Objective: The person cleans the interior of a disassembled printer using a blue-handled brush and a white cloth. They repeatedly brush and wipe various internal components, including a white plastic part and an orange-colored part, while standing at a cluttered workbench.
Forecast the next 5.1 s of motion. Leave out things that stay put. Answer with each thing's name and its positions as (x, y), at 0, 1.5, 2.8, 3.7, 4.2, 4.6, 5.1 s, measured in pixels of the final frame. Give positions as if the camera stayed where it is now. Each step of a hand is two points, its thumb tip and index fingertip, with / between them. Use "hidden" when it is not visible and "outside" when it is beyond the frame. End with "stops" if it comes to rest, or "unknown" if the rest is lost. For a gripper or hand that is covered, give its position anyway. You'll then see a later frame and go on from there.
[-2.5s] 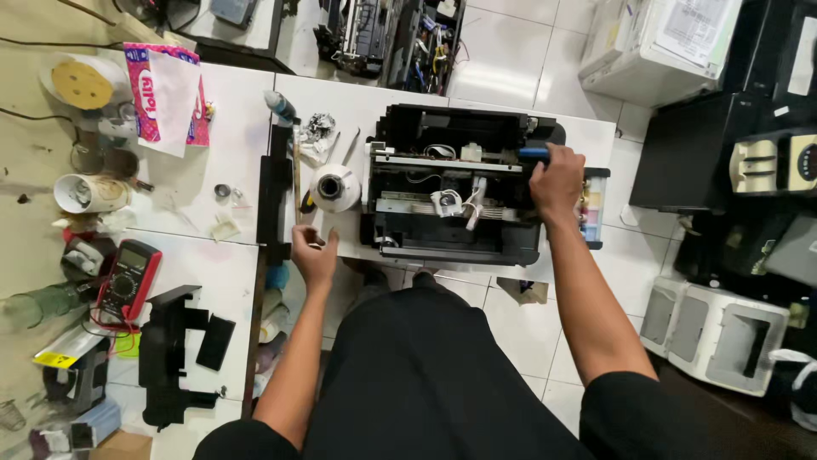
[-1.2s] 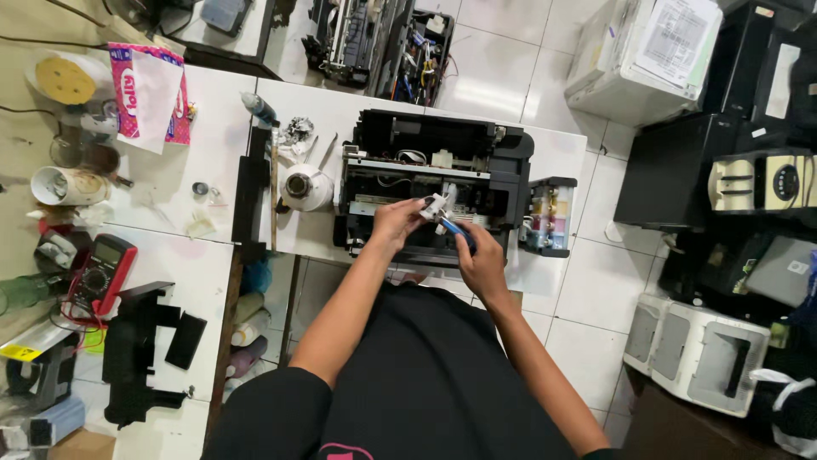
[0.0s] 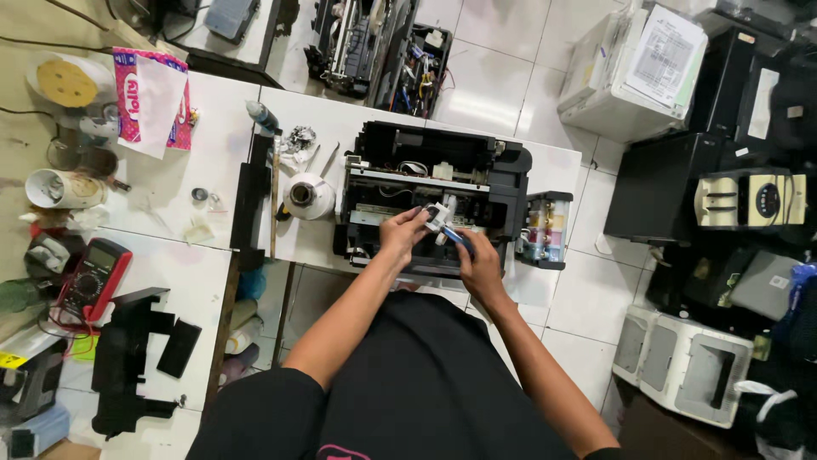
right hand: (456, 242)/(454, 229) (470, 245)/(475, 231) (477, 240)/(490, 239) (479, 237)/(492, 234) (472, 239)/(478, 231) (473, 242)/(479, 232) (473, 249)/(483, 247)

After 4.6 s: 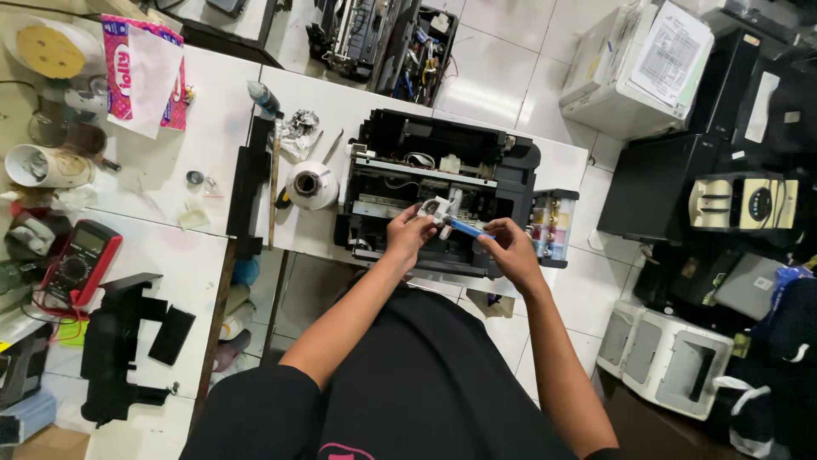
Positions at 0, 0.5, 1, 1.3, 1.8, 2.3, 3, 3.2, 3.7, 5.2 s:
right hand: (479, 238)/(485, 228) (478, 246)/(489, 244) (483, 238)/(507, 244) (481, 238)/(507, 245) (482, 240)/(507, 245) (486, 238)/(510, 242) (483, 238)/(512, 241) (483, 238)/(511, 242) (480, 232)/(517, 242) (484, 233)/(522, 241)

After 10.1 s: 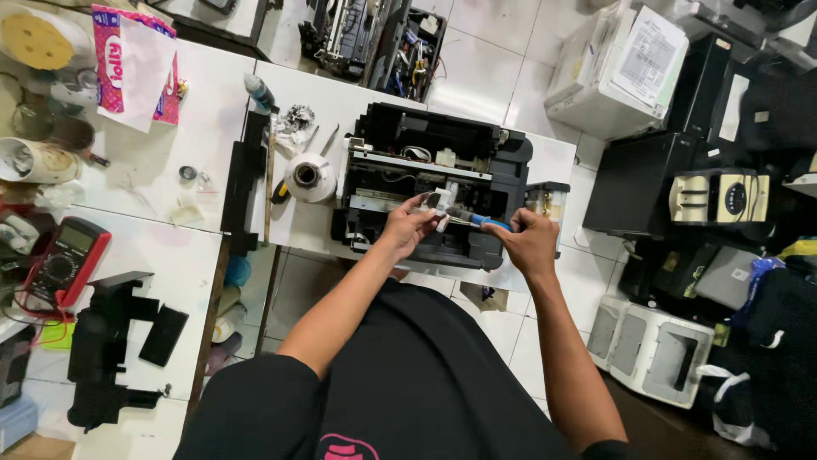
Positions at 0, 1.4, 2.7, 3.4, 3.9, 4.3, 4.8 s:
blue syringe: (479, 220) (475, 219) (470, 218) (467, 217) (466, 221) (458, 222) (455, 226)
left hand: (435, 212)/(427, 196) (434, 211)/(426, 194) (434, 210)/(426, 192) (433, 209)/(427, 191) (426, 218)/(401, 210) (462, 222)/(471, 234) (453, 211)/(461, 223)
right hand: (485, 228)/(518, 235) (480, 230)/(505, 236) (478, 229)/(493, 229) (478, 229)/(484, 224) (475, 236)/(481, 234) (465, 241)/(473, 241) (463, 241)/(469, 243)

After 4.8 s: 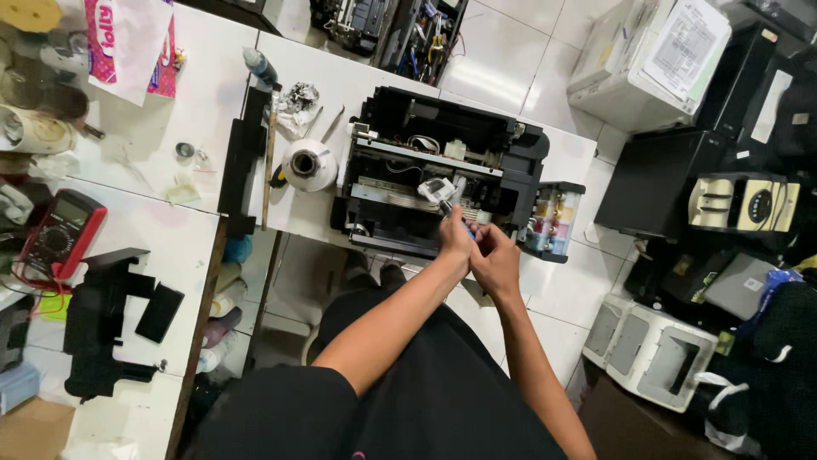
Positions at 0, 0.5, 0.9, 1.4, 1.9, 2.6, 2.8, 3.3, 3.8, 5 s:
blue syringe: (461, 222) (465, 230) (480, 227) (484, 228) (484, 228) (483, 227) (482, 227) (476, 229) (472, 233) (460, 238)
right hand: (468, 240)/(474, 242) (476, 258)/(481, 263) (500, 251)/(506, 254) (506, 255)/(503, 240) (507, 255)/(504, 239) (505, 252)/(501, 236) (505, 252)/(501, 237) (493, 255)/(494, 243) (478, 261)/(485, 244) (438, 191)/(443, 199)

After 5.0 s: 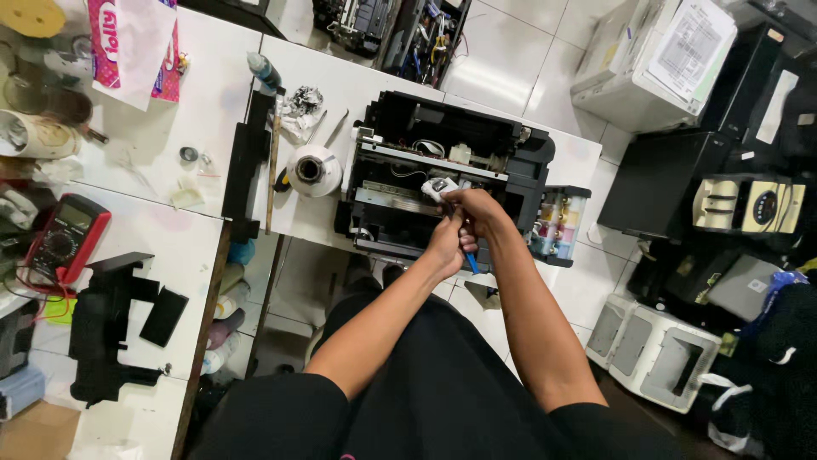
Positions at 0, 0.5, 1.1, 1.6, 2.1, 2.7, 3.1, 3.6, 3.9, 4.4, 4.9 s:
blue syringe: (463, 241) (466, 246) (444, 239) (424, 226) (380, 230) (317, 194) (314, 185) (314, 172) (316, 168) (382, 144) (411, 135)
white plastic ink damper assembly with tubes: (439, 189) (445, 186) (467, 189) (459, 192) (459, 192) (459, 192) (459, 192) (459, 192) (459, 192) hidden hidden
left hand: (463, 208)/(464, 214) (468, 211)/(467, 220) (447, 202)/(445, 214) (420, 192)/(430, 204) (385, 181)/(396, 196) (322, 198)/(288, 138) (335, 187)/(318, 142) (344, 185)/(323, 145) (338, 185)/(316, 144) (267, 124)/(273, 111) (307, 121)/(318, 122)
right hand: (442, 194)/(446, 202) (448, 190)/(450, 197) (475, 195)/(479, 185) (434, 272)/(435, 221) (379, 281)/(371, 210) (327, 232)/(312, 180) (320, 209)/(310, 174) (312, 173)/(316, 160) (322, 162)/(326, 152) (413, 145)/(402, 141) (441, 146)/(428, 135)

